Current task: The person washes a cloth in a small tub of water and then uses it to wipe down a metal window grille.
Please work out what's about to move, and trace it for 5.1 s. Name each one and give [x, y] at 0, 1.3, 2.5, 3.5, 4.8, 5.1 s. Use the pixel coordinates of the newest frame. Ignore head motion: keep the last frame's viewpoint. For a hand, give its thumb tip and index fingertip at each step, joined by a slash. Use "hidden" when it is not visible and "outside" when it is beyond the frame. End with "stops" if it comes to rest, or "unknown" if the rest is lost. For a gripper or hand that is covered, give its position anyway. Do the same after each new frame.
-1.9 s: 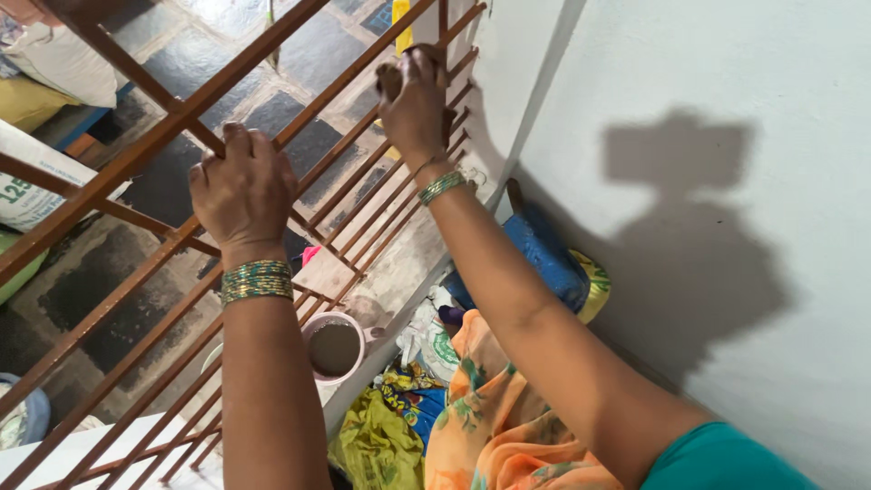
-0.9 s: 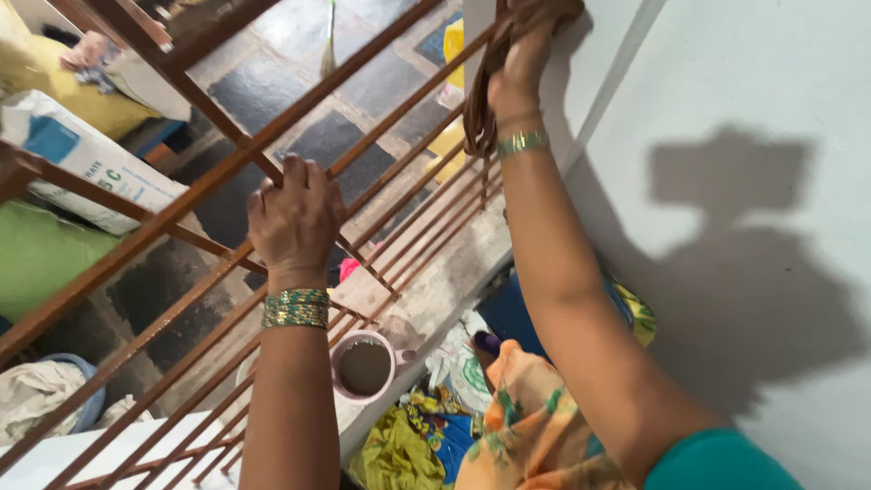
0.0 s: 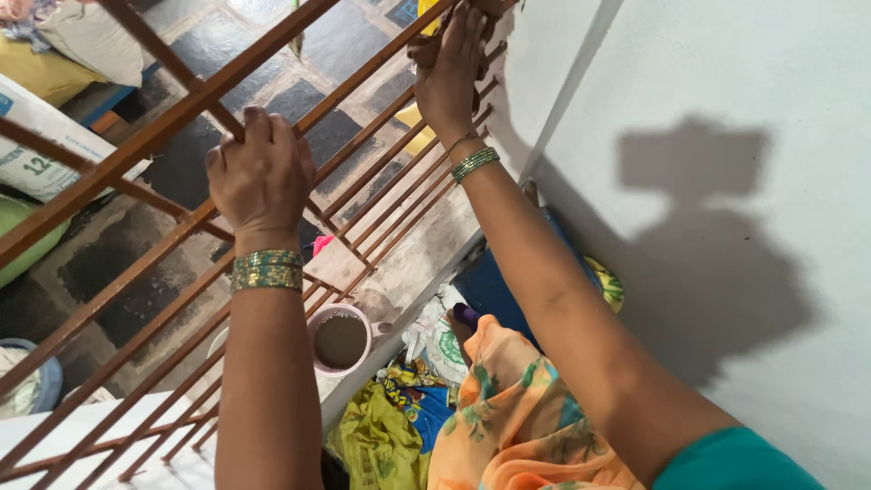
brown cloth: [442, 38] [425, 301] [432, 297] [405, 202] [408, 191] [407, 188]
left hand: [284, 122]/[267, 131] [400, 249]/[394, 251] [422, 220]/[409, 219] [307, 250]/[254, 265] [324, 244]/[268, 244] [321, 243]/[270, 247]
right hand: [423, 45]/[469, 4] [522, 253]/[515, 238] [506, 285]/[494, 282] [342, 202]/[358, 168] [369, 229]/[377, 202] [339, 187]/[359, 187]

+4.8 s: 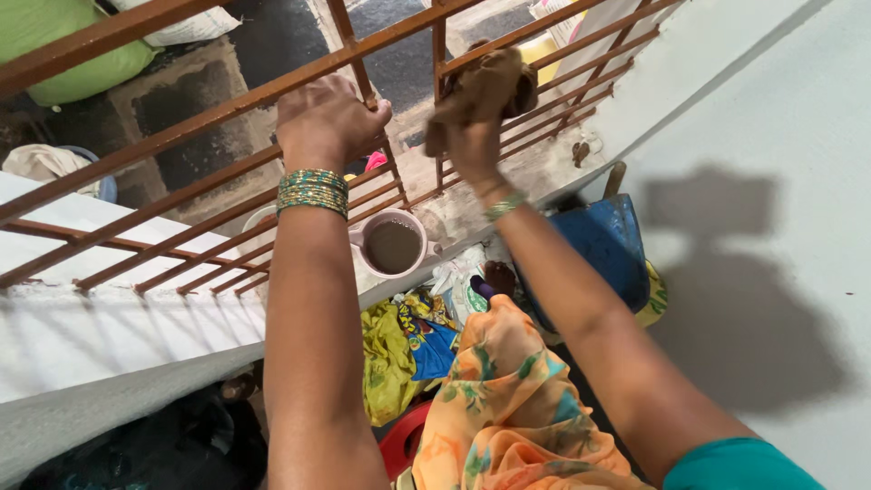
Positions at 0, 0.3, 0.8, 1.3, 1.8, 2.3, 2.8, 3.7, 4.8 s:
brown cloth: [487, 90] [483, 92] [450, 119] [451, 109] [521, 54] [511, 79] [566, 67] [620, 15] [645, 4]
left hand: [392, 104]/[334, 87] [390, 103]/[336, 91] [385, 103]/[335, 100] [380, 98]/[331, 96] [381, 96]/[334, 96] [386, 92]/[342, 104] [380, 100]/[337, 106] [536, 95]/[514, 83] [546, 58]/[516, 72]
right hand: [436, 112]/[451, 92] [420, 62]/[435, 73] [412, 110]/[410, 95] [438, 104]/[444, 85] [508, 73]/[489, 64] [529, 70]/[514, 47] [535, 111]/[537, 77] [595, 15]/outside [597, 4]/outside

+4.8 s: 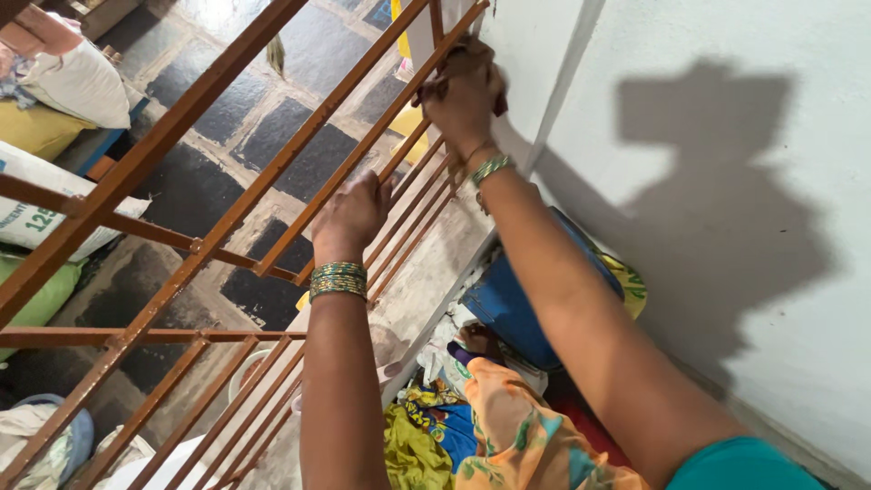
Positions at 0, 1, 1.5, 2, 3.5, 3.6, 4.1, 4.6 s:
brown cloth: [465, 71] [461, 71] [425, 155] [485, 107] hidden [391, 279] [346, 270] [353, 285]
left hand: [391, 176]/[377, 191] [395, 167]/[380, 189] [393, 170]/[377, 187] [397, 165]/[382, 192] [391, 163]/[369, 154] [371, 202]/[360, 178] [286, 357]/[257, 346] [318, 335]/[288, 335]
right hand: [424, 92]/[435, 78] [444, 76]/[455, 77] [415, 154]/[418, 148] [451, 121]/[451, 126] [362, 248]/[365, 227] [383, 234]/[381, 217] [365, 293]/[353, 279] [374, 303]/[378, 300]

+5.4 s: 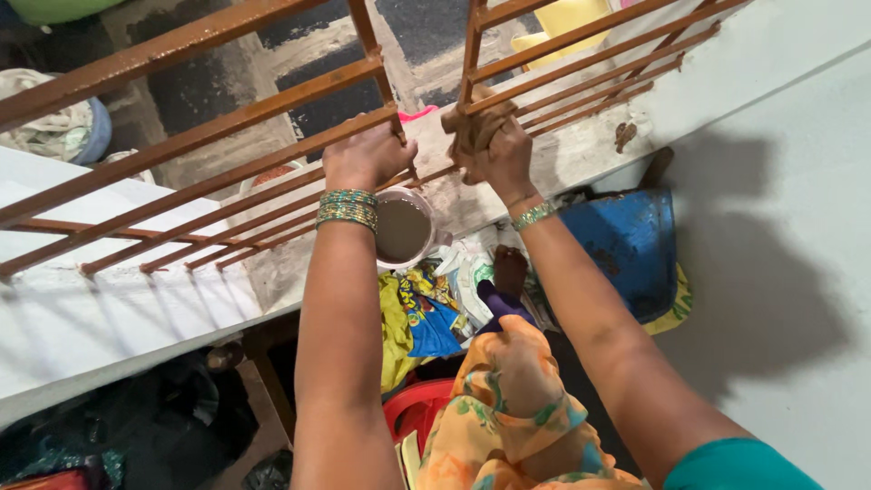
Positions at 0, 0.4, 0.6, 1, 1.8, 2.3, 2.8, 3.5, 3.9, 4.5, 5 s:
brown cloth: [476, 125] [456, 137] [478, 138] [471, 88] [466, 147] [461, 141] [524, 156] [506, 133] [499, 132] [619, 97] [505, 121]
right hand: [474, 126]/[478, 117] [468, 122]/[475, 129] [487, 128]/[488, 133] [455, 80]/[459, 109] [467, 130]/[477, 127] [461, 128]/[474, 134] [487, 165]/[497, 159] [499, 135]/[504, 139] [492, 156]/[494, 147] [611, 88]/[610, 85] [500, 125]/[496, 113]

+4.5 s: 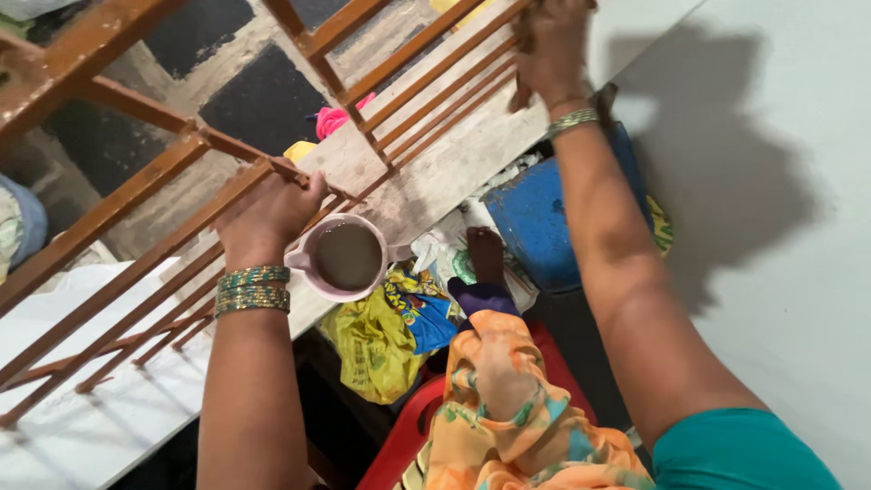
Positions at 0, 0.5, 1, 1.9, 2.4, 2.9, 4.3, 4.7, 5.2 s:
brown cloth: [533, 48] [415, 118] [536, 37] outside [390, 89] [562, 25] outside [544, 28] [554, 37]
left hand: [320, 174]/[297, 177] [317, 172]/[292, 181] [316, 174]/[290, 183] [317, 169]/[291, 175] [323, 166]/[296, 168] [318, 171]/[293, 177] [308, 175]/[281, 186] stops
right hand: [521, 40]/[519, 38] [411, 125]/[403, 113] [474, 62]/[476, 49] outside [451, 61]/[426, 51] [616, 4]/outside [543, 8]/outside outside [531, 46]/[559, 14]

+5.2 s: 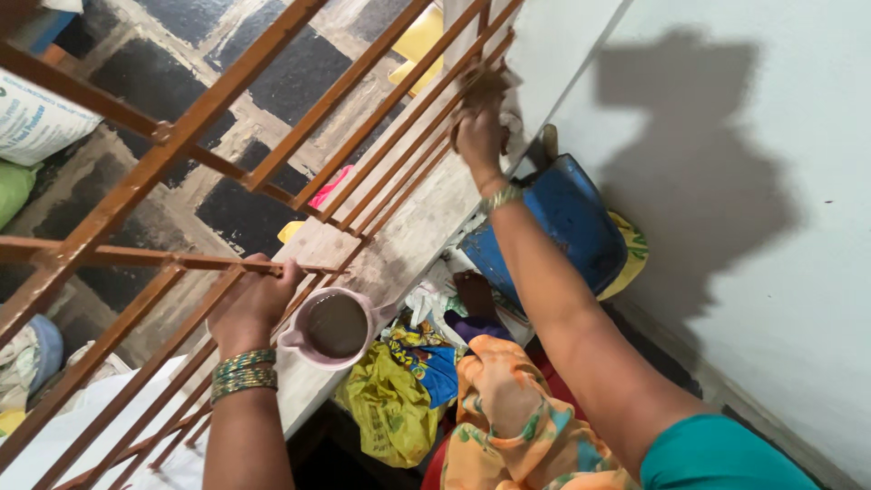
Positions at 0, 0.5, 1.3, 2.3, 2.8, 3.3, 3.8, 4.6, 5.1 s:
brown cloth: [482, 93] [478, 80] [497, 86] [489, 88] [499, 96] [436, 157] [445, 137] [376, 255] [386, 268]
left hand: [292, 261]/[274, 272] [293, 270]/[270, 281] [406, 181]/[383, 155] [412, 191]/[382, 213] [412, 190]/[383, 213] [411, 182]/[381, 203] [417, 179]/[390, 178] [382, 183]/[366, 193] [392, 181]/[368, 197]
right hand: [465, 105]/[480, 74] [496, 37]/[489, 35] [488, 94]/[487, 73] [502, 78]/[506, 75] [514, 83]/[499, 78] [428, 157]/[448, 143] [462, 132]/[443, 132] [375, 258]/[368, 248] [351, 299]/[348, 293]

